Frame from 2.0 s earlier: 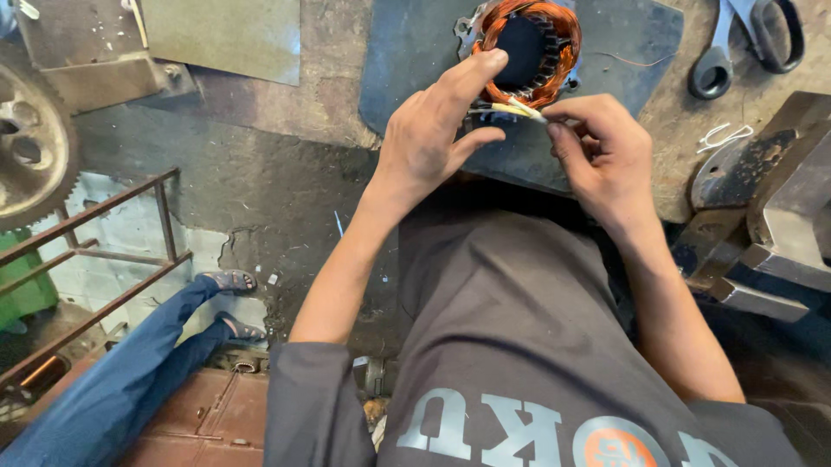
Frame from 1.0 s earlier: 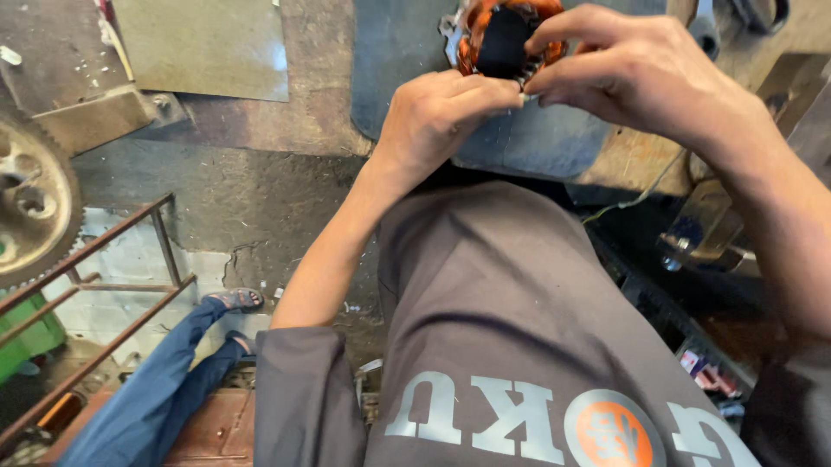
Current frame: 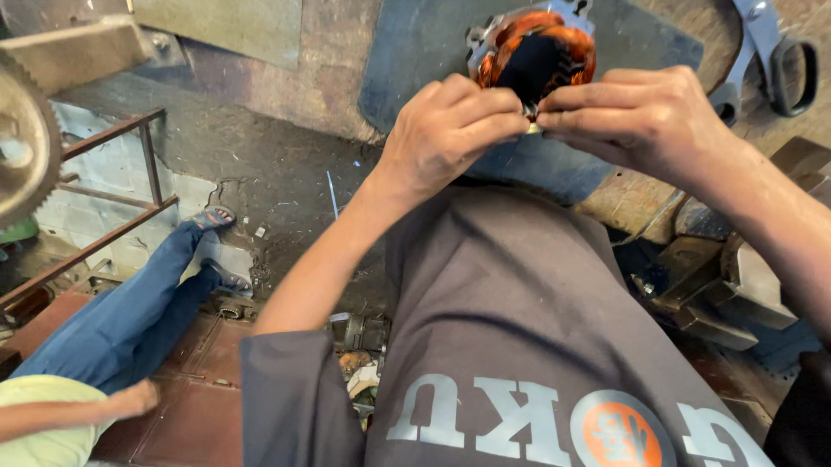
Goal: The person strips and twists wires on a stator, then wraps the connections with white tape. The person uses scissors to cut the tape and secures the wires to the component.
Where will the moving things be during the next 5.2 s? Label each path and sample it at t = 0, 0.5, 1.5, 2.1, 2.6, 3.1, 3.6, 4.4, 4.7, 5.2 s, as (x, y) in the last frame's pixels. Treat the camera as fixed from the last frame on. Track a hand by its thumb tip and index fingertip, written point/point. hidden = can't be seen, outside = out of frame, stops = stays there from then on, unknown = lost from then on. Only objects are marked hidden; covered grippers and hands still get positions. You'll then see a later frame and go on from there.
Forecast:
stator with copper windings: (532, 61) (524, 65) (549, 56) (554, 61) (562, 63) (556, 66) (546, 73) (555, 60) (572, 62) (569, 63)
white sleeved lead cable: (669, 204) (656, 219) (663, 248) (656, 262) (699, 195) (702, 196) (682, 177) (686, 174) (689, 172) (697, 173)
left hand: (500, 134)/(515, 117) (461, 140)/(459, 120) (470, 153)/(507, 100) (467, 135)/(501, 128) (501, 122)/(531, 107) (503, 119)/(523, 106) (509, 107)/(526, 92) (500, 109)/(517, 101) (498, 115)/(524, 80) (501, 99)/(532, 85)
right hand: (562, 136)/(549, 123) (550, 129)/(542, 120) (565, 134)/(561, 118) (565, 140)/(562, 122) (564, 139)/(568, 124) (567, 144)/(575, 129) (511, 151)/(551, 120) (536, 123)/(543, 115) (531, 131)/(541, 126) (523, 119)/(538, 123)

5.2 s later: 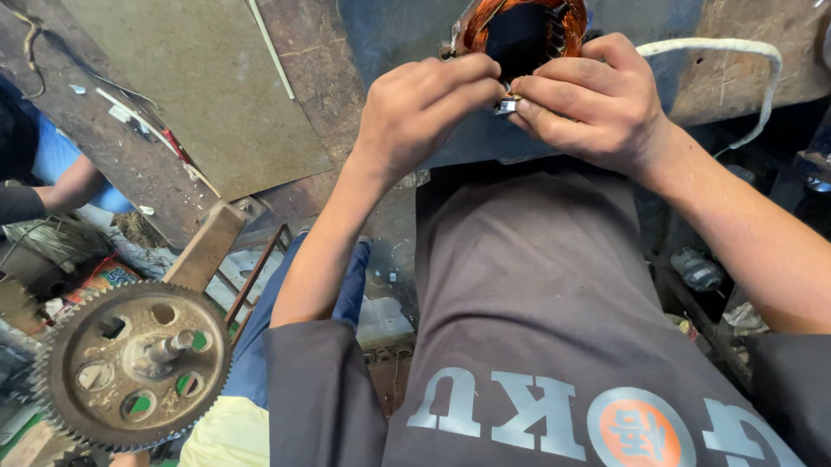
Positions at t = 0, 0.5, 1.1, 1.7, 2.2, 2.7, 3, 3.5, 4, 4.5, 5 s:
stator with copper windings: (519, 36) (519, 30) (519, 30) (514, 28) (515, 35) (513, 44) (504, 47) (509, 42) (516, 34) (520, 33) (516, 40)
white sleeved lead cable: (734, 44) (747, 45) (735, 50) (715, 52) (727, 54) (733, 56) (724, 55) (735, 49) (739, 48) (735, 37) (725, 35)
left hand: (481, 105)/(496, 80) (475, 106)/(494, 89) (490, 119)/(497, 90) (495, 125)/(504, 99) (469, 105)/(465, 86) (471, 129)/(469, 109) (464, 127)/(473, 108) (481, 106)/(500, 87) (475, 106)/(503, 80) (483, 107)/(501, 81) (476, 103)/(505, 80)
right hand: (510, 109)/(523, 107) (512, 103)/(529, 105) (520, 125)/(523, 92) (522, 116)/(520, 90) (517, 128)/(526, 96) (559, 106)/(536, 88) (564, 94)/(548, 88) (560, 98)/(545, 88) (554, 111)/(546, 84) (531, 102)/(542, 84) (518, 113)/(538, 89)

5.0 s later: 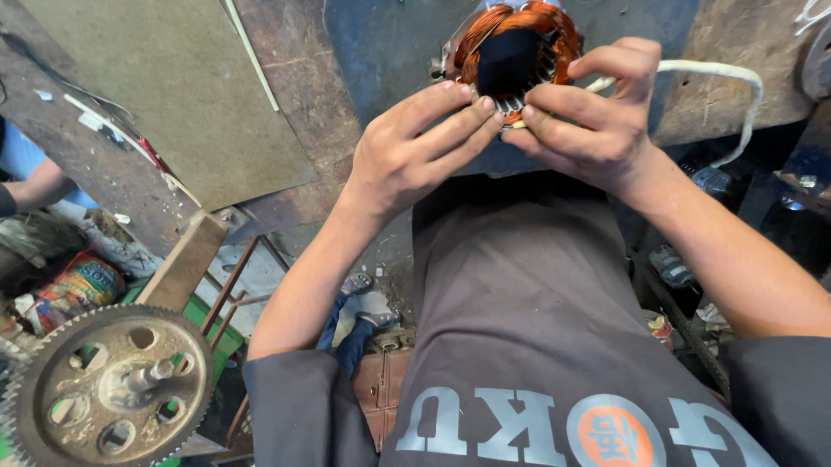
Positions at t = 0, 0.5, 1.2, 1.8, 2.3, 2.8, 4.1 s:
stator with copper windings: (509, 60) (506, 58) (508, 49) (500, 56) (380, 0) stops
white sleeved lead cable: (714, 69) (718, 74) (723, 73) (729, 59) stops
left hand: (469, 131)/(498, 112) (492, 134)/(485, 86) (482, 114)/(472, 79) (500, 152)/(502, 134) (586, 234)/(579, 259) outside outside
right hand: (511, 140)/(531, 117) (508, 140)/(532, 119) (517, 141)/(534, 118) (583, 147)/(620, 124) outside outside outside

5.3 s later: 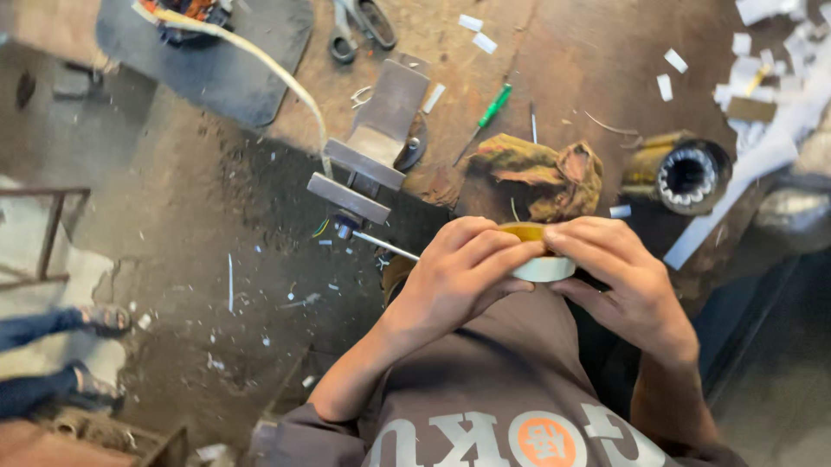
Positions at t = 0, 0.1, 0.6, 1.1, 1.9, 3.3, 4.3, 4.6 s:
roll of white tape with yellow core: (532, 252) (511, 251) (329, 240) (151, 170) outside outside outside outside
strip of white tape: hidden hidden hidden hidden (9, 0) outside outside outside
left hand: (522, 288)/(533, 247) (506, 290)/(494, 233) (324, 264)/(301, 229) (116, 189)/(86, 159) outside outside outside outside
right hand: (556, 284)/(566, 231) (534, 271)/(534, 227) (349, 271)/(337, 223) (180, 186)/(188, 178) (60, 15)/outside outside outside (163, 1)/outside

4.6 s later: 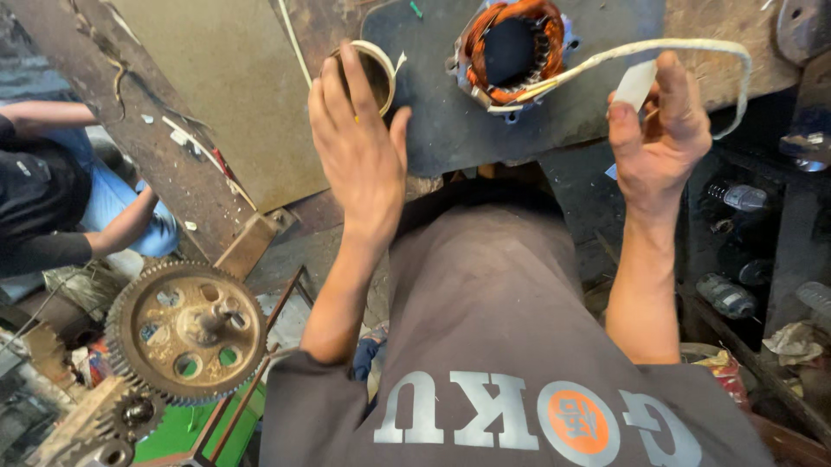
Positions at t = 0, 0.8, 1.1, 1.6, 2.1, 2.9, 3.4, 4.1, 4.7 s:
stator with copper windings: (512, 52) (525, 55) (525, 60) (530, 55) (531, 55) (529, 57) (529, 66) (528, 54) (527, 45)
white sleeved lead cable: (695, 44) (695, 44) (695, 44) (695, 44) (695, 44) (695, 44) (673, 69) (643, 103) (634, 93)
strip of white tape: (634, 86) (554, 101) (552, 108) (606, 101) (543, 90) (556, 91) (526, 95) (512, 95) (508, 88)
left hand: (410, 117)/(352, 60) (489, 125)/(503, 101) (481, 119)/(501, 100) (490, 112)/(505, 96) (489, 104)/(502, 85) (505, 100)/(505, 82) (494, 98)/(504, 78) (498, 95)/(499, 75) (503, 94)/(496, 73)
right hand: (612, 115)/(662, 71) (545, 122)/(602, 65) (548, 121)/(606, 61) (577, 115)/(607, 85) (534, 105)/(563, 73) (535, 119)/(566, 82) (535, 103)/(541, 79) (524, 89)/(530, 83) (517, 83)/(525, 78)

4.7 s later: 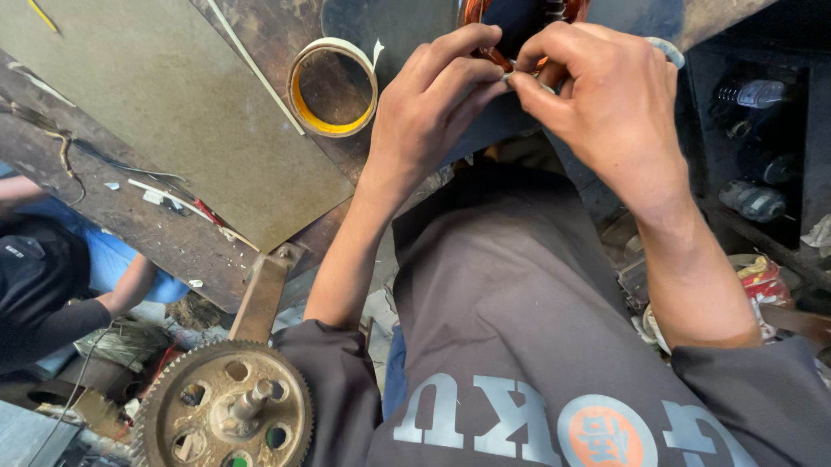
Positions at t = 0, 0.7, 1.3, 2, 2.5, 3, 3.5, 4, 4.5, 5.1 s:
stator with copper windings: (522, 16) (533, 25) (531, 26) (527, 32) (519, 33) (514, 59) (506, 77) (503, 75) (490, 62) (483, 54)
white sleeved lead cable: (667, 49) (690, 67) (699, 73) (686, 74) (599, 70) (617, 78) (605, 57) (635, 30) (635, 15) outside
strip of white tape: (509, 79) (524, 84) (526, 90) (521, 92) (535, 93) (503, 98) (473, 103) (468, 102) (465, 114) (460, 105)
left hand: (504, 84)/(492, 64) (489, 97)/(515, 67) (485, 101)/(511, 78) (488, 95)/(513, 80) (494, 101)/(503, 83) (502, 133)/(526, 102) (511, 121)/(523, 97) (517, 118)/(531, 92) (546, 98)/(538, 91) (546, 84)/(531, 81)
right hand: (520, 71)/(529, 62) (532, 89)/(549, 77) (540, 93)/(540, 76) (524, 107)/(539, 89) (544, 106)/(594, 27) (598, 80)/(600, 65) (589, 69)/(576, 57) (577, 64)/(553, 62) (625, 64)/outside outside

